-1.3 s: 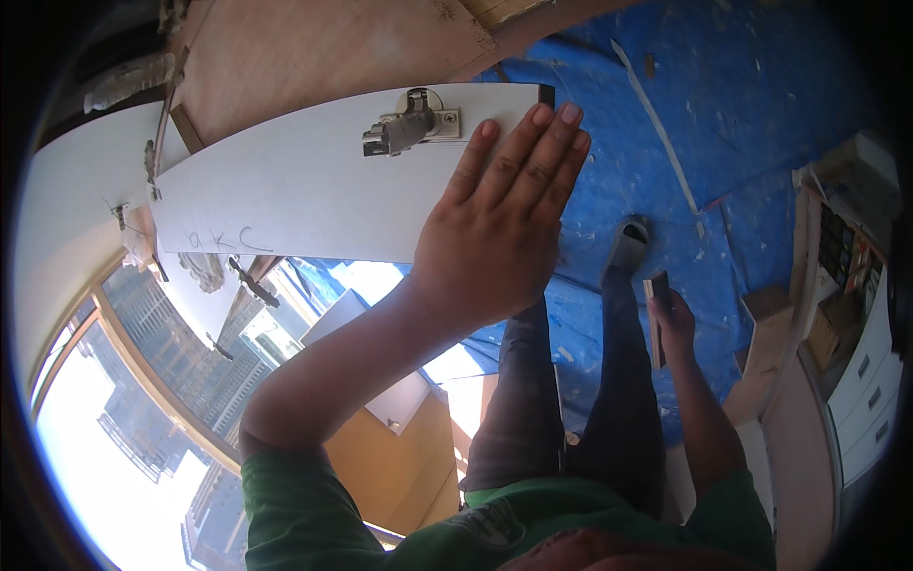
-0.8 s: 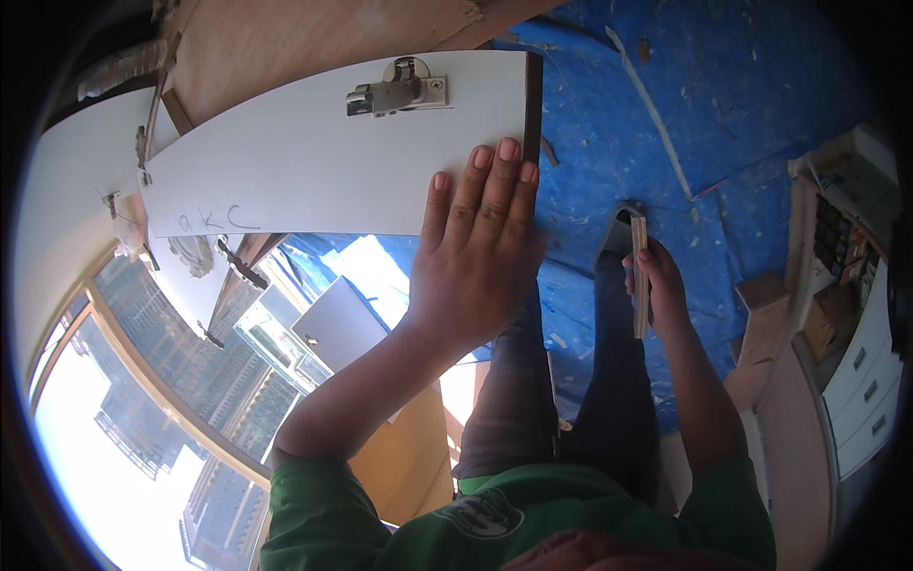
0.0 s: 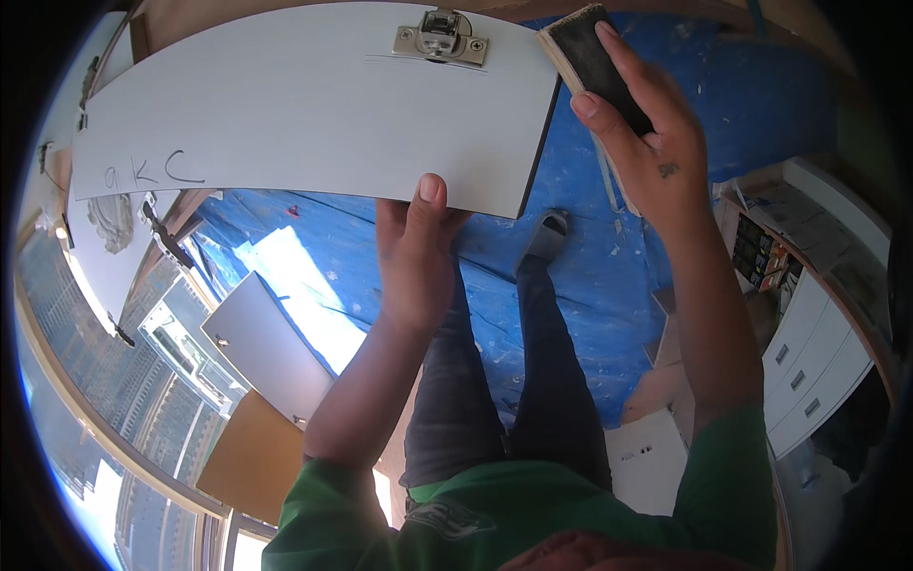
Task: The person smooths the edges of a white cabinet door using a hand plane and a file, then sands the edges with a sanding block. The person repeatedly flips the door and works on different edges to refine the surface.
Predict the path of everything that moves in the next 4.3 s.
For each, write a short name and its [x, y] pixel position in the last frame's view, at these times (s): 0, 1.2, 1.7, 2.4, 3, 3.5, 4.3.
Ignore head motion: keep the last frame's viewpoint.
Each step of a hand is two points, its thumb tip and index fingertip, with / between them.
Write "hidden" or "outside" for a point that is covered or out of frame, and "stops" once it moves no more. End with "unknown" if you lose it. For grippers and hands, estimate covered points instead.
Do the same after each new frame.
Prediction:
white cabinet door with hinges: [314, 103] [288, 130] [283, 139] [298, 115] [355, 99] [344, 111] [343, 107]
wooden sanding block with black sandpaper: [596, 71] [556, 148] [545, 229] [554, 197] [602, 135] [558, 109] [549, 107]
left hand: [423, 169]/[431, 151] [420, 155]/[453, 136] [423, 153]/[448, 135] [414, 157]/[447, 137] [445, 279]/[386, 201] [427, 72]/outside [426, 72]/[403, 3]
right hand: [581, 104]/[598, 34] [536, 200]/[551, 121] [534, 247]/[546, 178] [539, 236]/[552, 166] [607, 103]/[611, 68] [519, 142]/[573, 71] [514, 139]/[566, 74]

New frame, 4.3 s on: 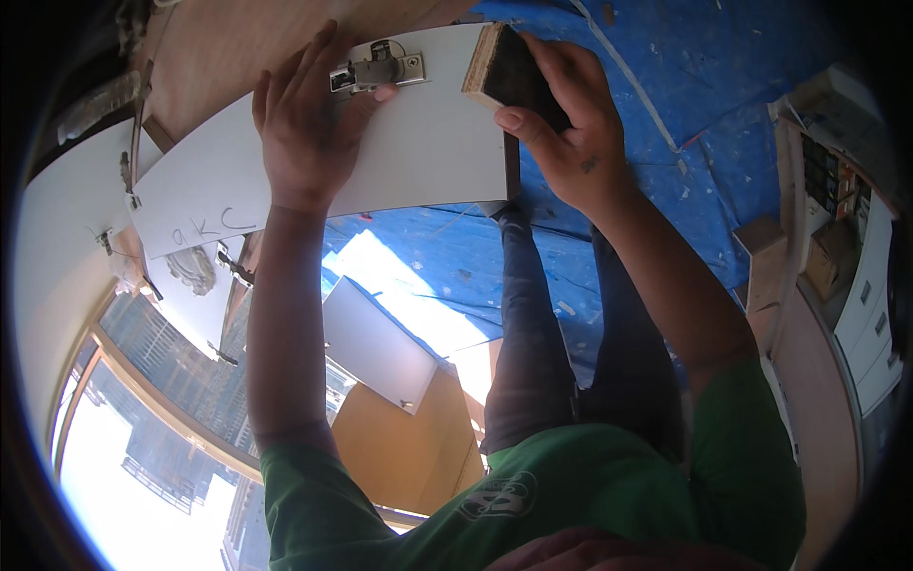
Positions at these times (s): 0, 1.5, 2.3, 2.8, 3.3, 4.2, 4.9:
white cabinet door with hinges: [342, 143] [337, 146] [336, 143] [334, 137] [319, 151] stops
wooden sanding block with black sandpaper: [515, 80] [516, 135] [517, 174] [534, 233] [632, 226] [610, 203] [521, 108]
left hand: [395, 91]/[351, 40] [396, 91]/[349, 39] [392, 91]/[347, 43] [396, 91]/[348, 37] [531, 230]/[501, 134] [497, 319]/[501, 303] [507, 203]/[503, 191]
right hand: [493, 121]/[520, 41] [495, 185]/[521, 97] [496, 219]/[521, 135] [518, 270]/[543, 193] [627, 244]/[640, 199] [626, 177]/[595, 151] [505, 165]/[518, 75]

